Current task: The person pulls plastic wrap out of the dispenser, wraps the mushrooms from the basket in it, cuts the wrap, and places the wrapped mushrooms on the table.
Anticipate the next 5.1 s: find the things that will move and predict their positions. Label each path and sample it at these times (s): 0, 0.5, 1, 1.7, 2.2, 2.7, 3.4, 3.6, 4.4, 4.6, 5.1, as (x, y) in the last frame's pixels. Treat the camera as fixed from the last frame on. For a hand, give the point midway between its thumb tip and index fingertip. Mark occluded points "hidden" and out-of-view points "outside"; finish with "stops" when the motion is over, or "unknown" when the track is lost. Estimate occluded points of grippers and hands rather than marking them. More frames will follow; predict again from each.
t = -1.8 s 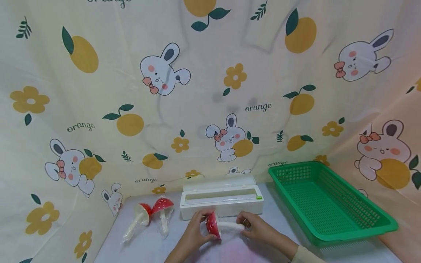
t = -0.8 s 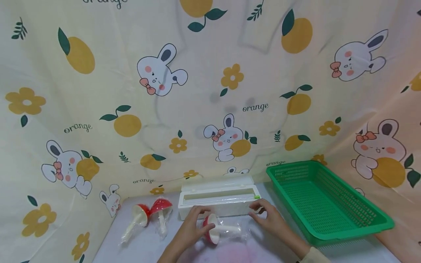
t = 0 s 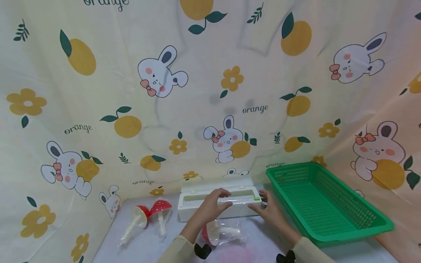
small green slide cutter: (257, 198) (257, 198) (256, 198) (257, 199) (256, 199) (248, 198) (201, 203) (195, 204) (187, 206) (186, 205) (181, 206)
left hand: (235, 198) (246, 197) (257, 196) (260, 198) (259, 198) (250, 200) (205, 204) (199, 204) (190, 205) (189, 205) (184, 206)

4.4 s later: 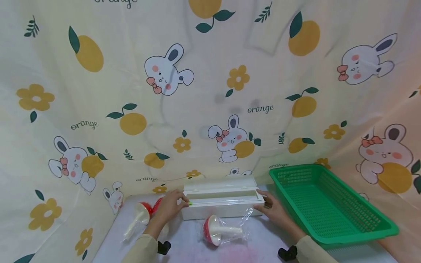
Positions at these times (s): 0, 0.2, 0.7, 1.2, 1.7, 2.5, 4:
clear plastic wrap sheet: (232, 225) (232, 225) (232, 225) (232, 225) (232, 225) (233, 216) (230, 222)
left hand: (193, 203) (192, 204) (186, 205) (188, 204) (199, 207) (202, 206) (210, 224)
right hand: (259, 197) (260, 197) (259, 197) (260, 197) (262, 200) (263, 207) (239, 222)

